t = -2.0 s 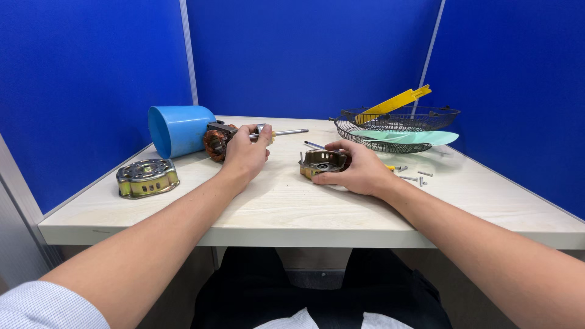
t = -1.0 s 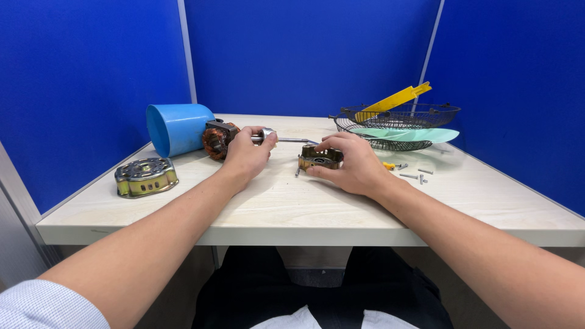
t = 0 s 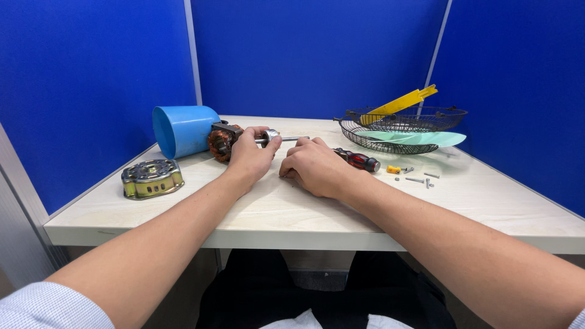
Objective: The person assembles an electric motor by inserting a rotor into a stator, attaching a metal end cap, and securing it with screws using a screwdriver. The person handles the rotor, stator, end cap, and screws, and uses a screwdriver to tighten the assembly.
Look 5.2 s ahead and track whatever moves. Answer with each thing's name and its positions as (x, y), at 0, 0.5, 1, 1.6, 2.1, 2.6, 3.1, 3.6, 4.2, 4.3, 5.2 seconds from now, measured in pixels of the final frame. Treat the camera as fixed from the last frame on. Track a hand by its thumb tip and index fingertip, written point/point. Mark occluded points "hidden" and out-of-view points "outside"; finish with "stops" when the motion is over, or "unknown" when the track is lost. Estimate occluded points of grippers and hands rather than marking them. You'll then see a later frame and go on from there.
silver rotor with shaft: (272, 138) (272, 138) (273, 137) (273, 137) (274, 136) (275, 131) (275, 132) (289, 142) (302, 158) (302, 158) (306, 163)
open brass motor end cap: (323, 162) (325, 162) (325, 162) (325, 162) (325, 162) (309, 152) (306, 146) stops
small tan plastic impeller: hidden hidden hidden hidden hidden (283, 131) (285, 131) (298, 142) (313, 158) (312, 159) (315, 163)
left hand: (280, 138)/(267, 132) (280, 138)/(267, 131) (281, 138)/(268, 132) (281, 139)/(268, 131) (279, 133)/(271, 129) (281, 127)/(275, 125) (281, 128)/(275, 127) (293, 151)/(289, 130) (308, 175)/(305, 146) (309, 176)/(304, 146) (310, 181)/(310, 153)
right hand: (291, 178)/(285, 178) (347, 143)/(345, 138) (422, 168)/(418, 162) (425, 170)/(421, 157) (377, 170)/(377, 158) (322, 163)/(317, 153) (330, 153)/(322, 143) (324, 154)/(327, 133) (322, 161)/(322, 158) (322, 162)/(322, 159) (315, 169)/(313, 156)

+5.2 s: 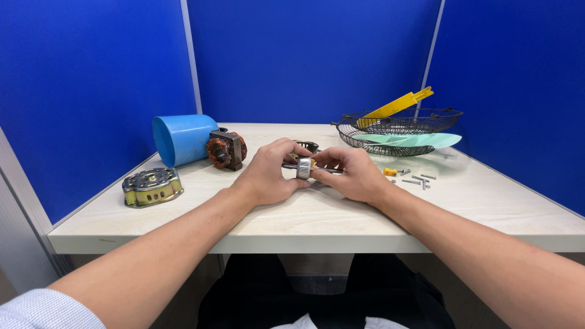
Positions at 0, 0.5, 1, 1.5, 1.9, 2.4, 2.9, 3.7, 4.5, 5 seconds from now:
silver rotor with shaft: (304, 168) (306, 170) (306, 167) (305, 162) (304, 162) (308, 165) (301, 157) (296, 154) stops
small tan plastic impeller: (314, 167) (316, 168) (316, 166) (317, 163) (318, 162) (321, 163) (326, 159) (330, 157) stops
left hand: (309, 185)/(308, 158) (312, 187)/(309, 160) (311, 184)/(310, 156) (310, 177)/(309, 152) (309, 175)/(307, 151) (312, 180)/(311, 155) (305, 154)/(303, 153) (296, 145)/(296, 150) (291, 140)/(291, 152) (290, 138)/(289, 155)
right hand: (314, 173)/(312, 161) (317, 173)/(315, 169) (319, 172)/(319, 169) (324, 167)/(321, 164) (322, 167)/(320, 161) (319, 173)/(318, 162) (323, 167)/(323, 159) (326, 166)/(330, 156) stops

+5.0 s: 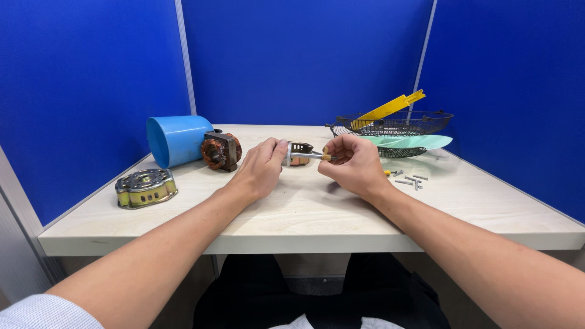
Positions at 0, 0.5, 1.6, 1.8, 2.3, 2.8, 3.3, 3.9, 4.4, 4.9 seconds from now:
small tan plastic impeller: (326, 156) (327, 156) (337, 155) (336, 155) (333, 155) (340, 152) (353, 149) (415, 168) (461, 182) (461, 182)
left hand: (284, 139)/(283, 156) (284, 139)/(283, 159) (283, 136)/(284, 160) (281, 136)/(284, 164) (278, 135)/(283, 157) (272, 135)/(277, 154) (272, 135)/(277, 155) (275, 135)/(279, 153) (276, 137)/(280, 155) (278, 138)/(281, 156)
right hand: (321, 164)/(327, 156) (322, 164)/(328, 156) (331, 161)/(336, 156) (332, 157)/(334, 156) (329, 164)/(326, 147) (333, 159)/(333, 147) (346, 160)/(351, 147) (458, 182)/(470, 171) (454, 152)/(467, 151) (308, 161)/(320, 141)

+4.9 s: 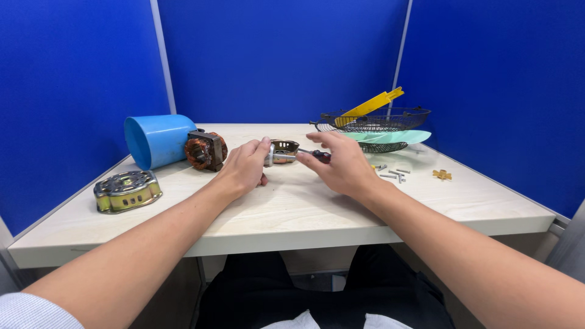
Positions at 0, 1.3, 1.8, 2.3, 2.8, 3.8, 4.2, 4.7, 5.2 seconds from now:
silver rotor with shaft: (271, 154) (427, 134) (461, 165) (458, 165) (460, 165) (449, 167) (448, 168) (445, 162) (443, 164)
left hand: (266, 136)/(270, 154) (272, 140)/(279, 150) (275, 141)/(281, 152) (275, 141)/(282, 156) (275, 152)/(275, 154) (229, 148)/(196, 114) (219, 169)/(185, 134) (220, 163)/(183, 130) (232, 163)/(197, 125)
right hand: (298, 158)/(308, 138) (445, 147)/(446, 149) (477, 174)/(482, 177) (471, 176)/(478, 176) (468, 179)/(477, 171) (462, 179)/(479, 162) (461, 182)/(470, 174) (449, 176)/(461, 170) (447, 153)/(459, 141)

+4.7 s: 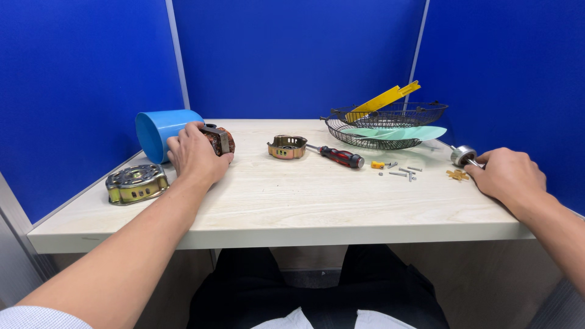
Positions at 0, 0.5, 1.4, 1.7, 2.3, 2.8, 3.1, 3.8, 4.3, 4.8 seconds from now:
stator with copper windings: (216, 142) (229, 140) (297, 159) (301, 156) (300, 158) (295, 159) (297, 163) (293, 156) (287, 155) (294, 160)
left hand: (233, 158)/(197, 125) (245, 158)/(211, 120) (296, 182)/(288, 125) (302, 183)/(289, 137) (302, 183)/(290, 136) (299, 184)/(294, 136) (302, 189)/(301, 136) (303, 183)/(290, 135) (297, 177)/(280, 127) (299, 181)/(286, 133)
right hand: (467, 171)/(480, 165) (465, 147)/(479, 134) (308, 159)/(302, 155) (315, 148)/(306, 156) (328, 141)/(302, 151) (322, 141)/(303, 140) (302, 175)/(309, 136) (305, 170)/(305, 133) (308, 164)/(301, 142) (309, 159)/(303, 150)

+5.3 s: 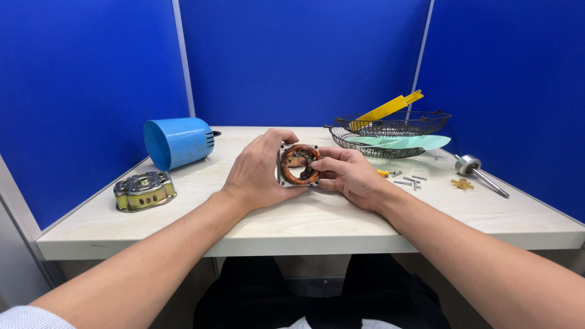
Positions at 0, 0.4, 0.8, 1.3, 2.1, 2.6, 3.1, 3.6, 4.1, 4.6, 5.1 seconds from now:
stator with copper windings: (299, 165) (299, 162) (298, 162) (292, 163) (290, 162) (284, 159) stops
left hand: (307, 186)/(294, 140) (304, 190)/(286, 135) (300, 186)/(286, 145) (305, 196)/(291, 143) (293, 186)/(280, 141) (289, 179)/(272, 140) (294, 176)/(271, 142) (290, 176)/(269, 143) stops
right hand: (315, 163)/(306, 155) (318, 155)/(306, 156) (314, 154)/(304, 151) (301, 167)/(301, 157) (302, 176)/(298, 151) (309, 165)/(310, 155) (338, 144)/(339, 142) (448, 138)/(454, 141) (463, 165)/(477, 160) (482, 179)/(493, 159) (482, 174)/(494, 156)

